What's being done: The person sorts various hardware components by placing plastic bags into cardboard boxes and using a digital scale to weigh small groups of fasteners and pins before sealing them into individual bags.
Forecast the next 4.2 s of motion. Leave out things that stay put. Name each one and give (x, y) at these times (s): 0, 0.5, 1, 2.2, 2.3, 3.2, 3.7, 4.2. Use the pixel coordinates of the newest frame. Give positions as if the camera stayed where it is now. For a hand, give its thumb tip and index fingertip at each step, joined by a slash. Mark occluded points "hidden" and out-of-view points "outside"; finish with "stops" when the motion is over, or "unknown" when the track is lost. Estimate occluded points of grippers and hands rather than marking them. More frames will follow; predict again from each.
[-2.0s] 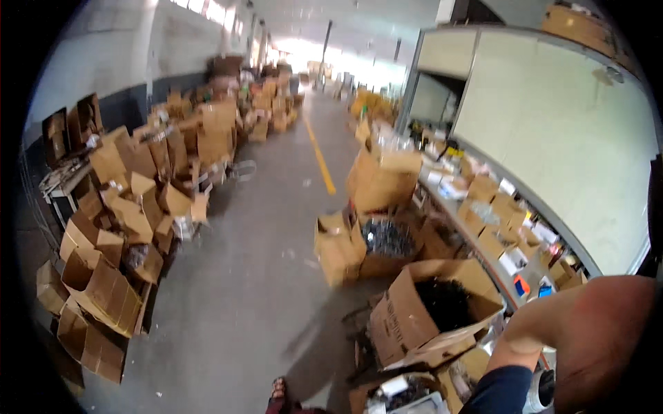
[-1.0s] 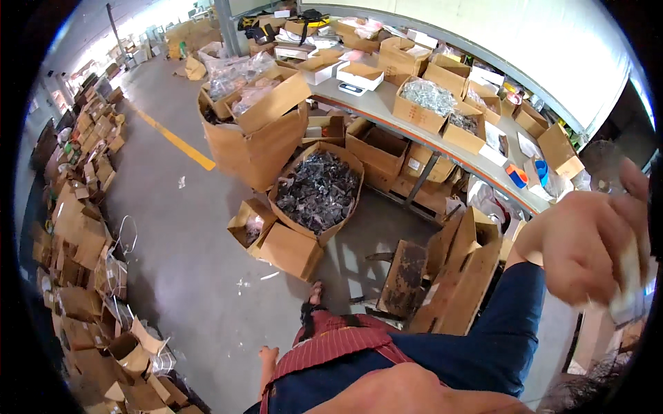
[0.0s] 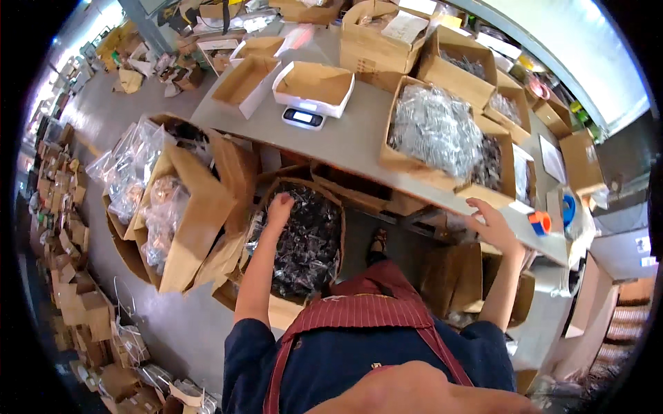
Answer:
left hand: (291, 197)/(287, 194) (304, 146)/(283, 154) (304, 154)/(283, 160) (307, 141)/(267, 134) (313, 140)/(270, 130) (306, 144)/(268, 129) (307, 139)/(268, 127) (308, 137)/(270, 123)
right hand: (468, 221)/(471, 200) (488, 160)/(492, 151) (480, 154)/(485, 144) (484, 159)/(496, 154) (484, 160)/(497, 155) (477, 169)/(492, 168) (476, 164)/(492, 162) (480, 164)/(489, 162)

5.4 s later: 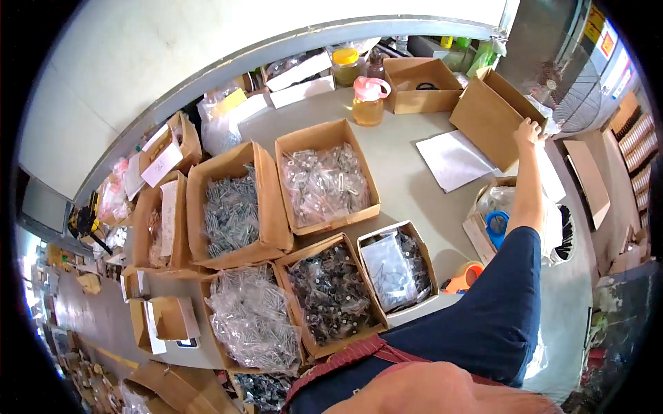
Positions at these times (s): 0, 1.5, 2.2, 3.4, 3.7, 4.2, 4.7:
plain brown cardboard box: (495, 117) (437, 160) (392, 205) (397, 197) stops
left hand: (285, 387)/(267, 391) (287, 385)/(278, 389) (283, 389)/(274, 392) (214, 349)/(200, 340) (215, 348)/(201, 337) (248, 359)/(235, 344) (246, 356)/(235, 341)
right hand: (520, 134)/(530, 121) (473, 162)/(488, 134) (294, 258)/(278, 251) (316, 309)/(320, 293) stops

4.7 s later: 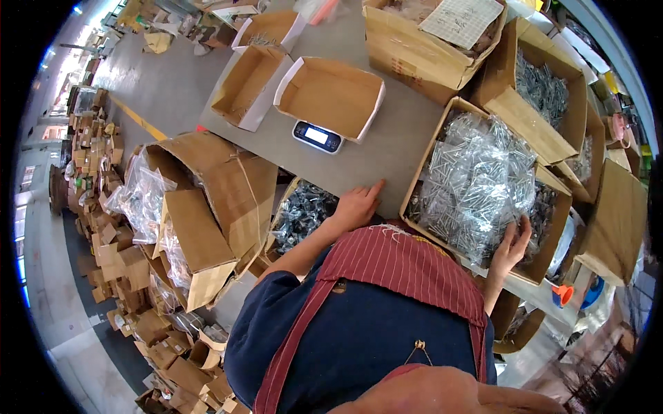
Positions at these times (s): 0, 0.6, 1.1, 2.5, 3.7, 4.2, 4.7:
left hand: (376, 204)/(382, 180) (365, 197)/(368, 176) (341, 154)/(292, 128) (348, 147)/(303, 120) (349, 148)/(302, 122) (345, 146)/(301, 121) (339, 136)/(293, 122)

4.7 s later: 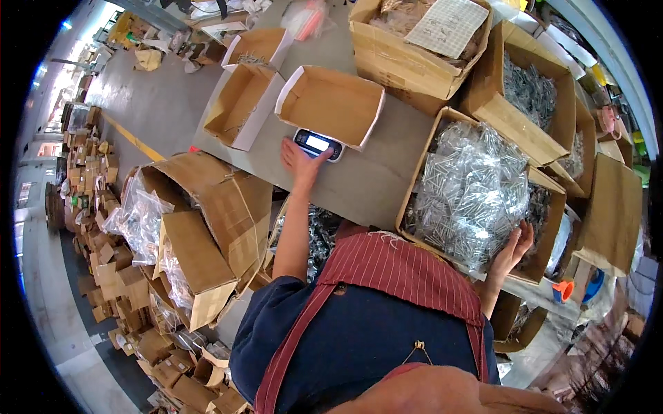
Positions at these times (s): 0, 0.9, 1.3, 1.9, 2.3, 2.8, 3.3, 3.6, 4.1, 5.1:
small bag of wooden dowels: hidden hidden hidden hidden hidden hidden outside (462, 76) (513, 161) (492, 177)
small bag of bluish screws: hidden hidden hidden hidden hidden hidden hidden hidden (562, 117) (509, 176)
left hand: (332, 151)/(285, 139) (293, 158)/(280, 150) (296, 158)/(282, 150) (296, 158)/(281, 149) (259, 140)/(253, 133) (392, 9)/(387, 5) outside (464, 47)/(480, 61) (527, 138)/(540, 152) (512, 151)/(517, 168)
right hand: (519, 232)/(530, 224) (519, 229)/(527, 222) (519, 228)/(527, 221) (518, 227)/(525, 219) (516, 224)/(519, 216) (511, 228)/(508, 223) (573, 161)/(573, 150) (534, 123)/(530, 119) (578, 118)/(571, 115) (549, 156)/(551, 154)

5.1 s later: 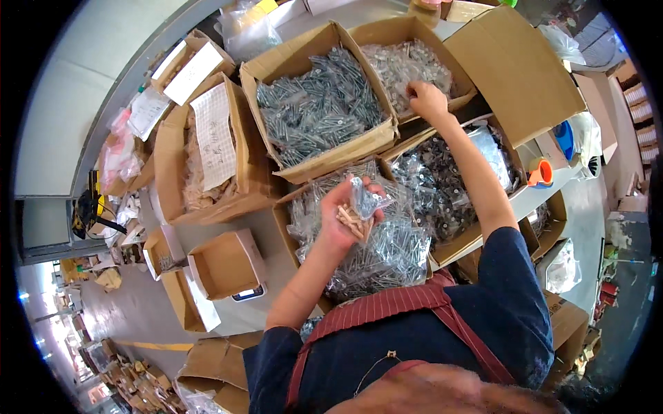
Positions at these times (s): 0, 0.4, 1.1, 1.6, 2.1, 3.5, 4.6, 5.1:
small bag of wooden dowels: (350, 219) (354, 220) (380, 252) (365, 278) (324, 284) (353, 317) (333, 318) (303, 321)
small bag of bluish screws: (365, 199) (368, 197) (398, 218) (385, 233) (331, 245) hidden hidden hidden
small clear bag of white plastic parts: (410, 87) (421, 78) (429, 170) (406, 211) (336, 236) hidden hidden hidden
small bag of dark metal fittings: hidden hidden hidden hidden hidden (373, 293) (353, 299) (310, 301)
left hand: (347, 176)/(367, 182) (351, 175)/(372, 176) (393, 209)/(397, 193) (370, 238)/(369, 220) (310, 244)/(327, 239) (367, 286)/(374, 272) (328, 291)/(351, 275) (285, 295)/(306, 284)
right hand: (410, 100)/(410, 94) (424, 79)/(418, 77) (464, 163)/(450, 160) (448, 203)/(434, 197) (415, 223)/(413, 210) (398, 248)/(396, 240) (376, 282)/(370, 284) (369, 232)/(370, 228)

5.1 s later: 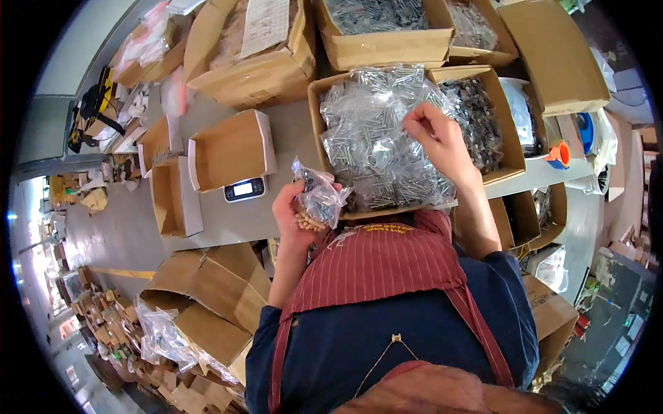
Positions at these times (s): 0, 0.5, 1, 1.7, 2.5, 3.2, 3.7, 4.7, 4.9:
small bag of wooden dowels: (309, 220) (310, 222) (303, 216) (212, 168) stops
small bag of dark metal fittings: (322, 200) (331, 202) (318, 199) (253, 166) stops
small bag of silver screws: (399, 129) (365, 130) (343, 155) (241, 150) stops
empty clear zip bag with red strip: hidden hidden hidden hidden hidden hidden hidden (176, 89) (159, 94)
left hand: (297, 182)/(324, 175) (297, 183)/(333, 165) (289, 177)/(305, 160) (195, 153)/(193, 144) (227, 223)/(217, 221) (235, 222)/(223, 219) (180, 125)/(180, 124) (186, 91)/(179, 102) (165, 95)/(164, 104)
right hand: (410, 125)/(411, 123) (397, 119)/(389, 119) (364, 153)/(355, 150) (398, 144)/(392, 141) (397, 143)/(390, 139) (397, 141)/(390, 136) (403, 144)/(399, 141) (403, 145)/(398, 142) (398, 143)/(392, 139)

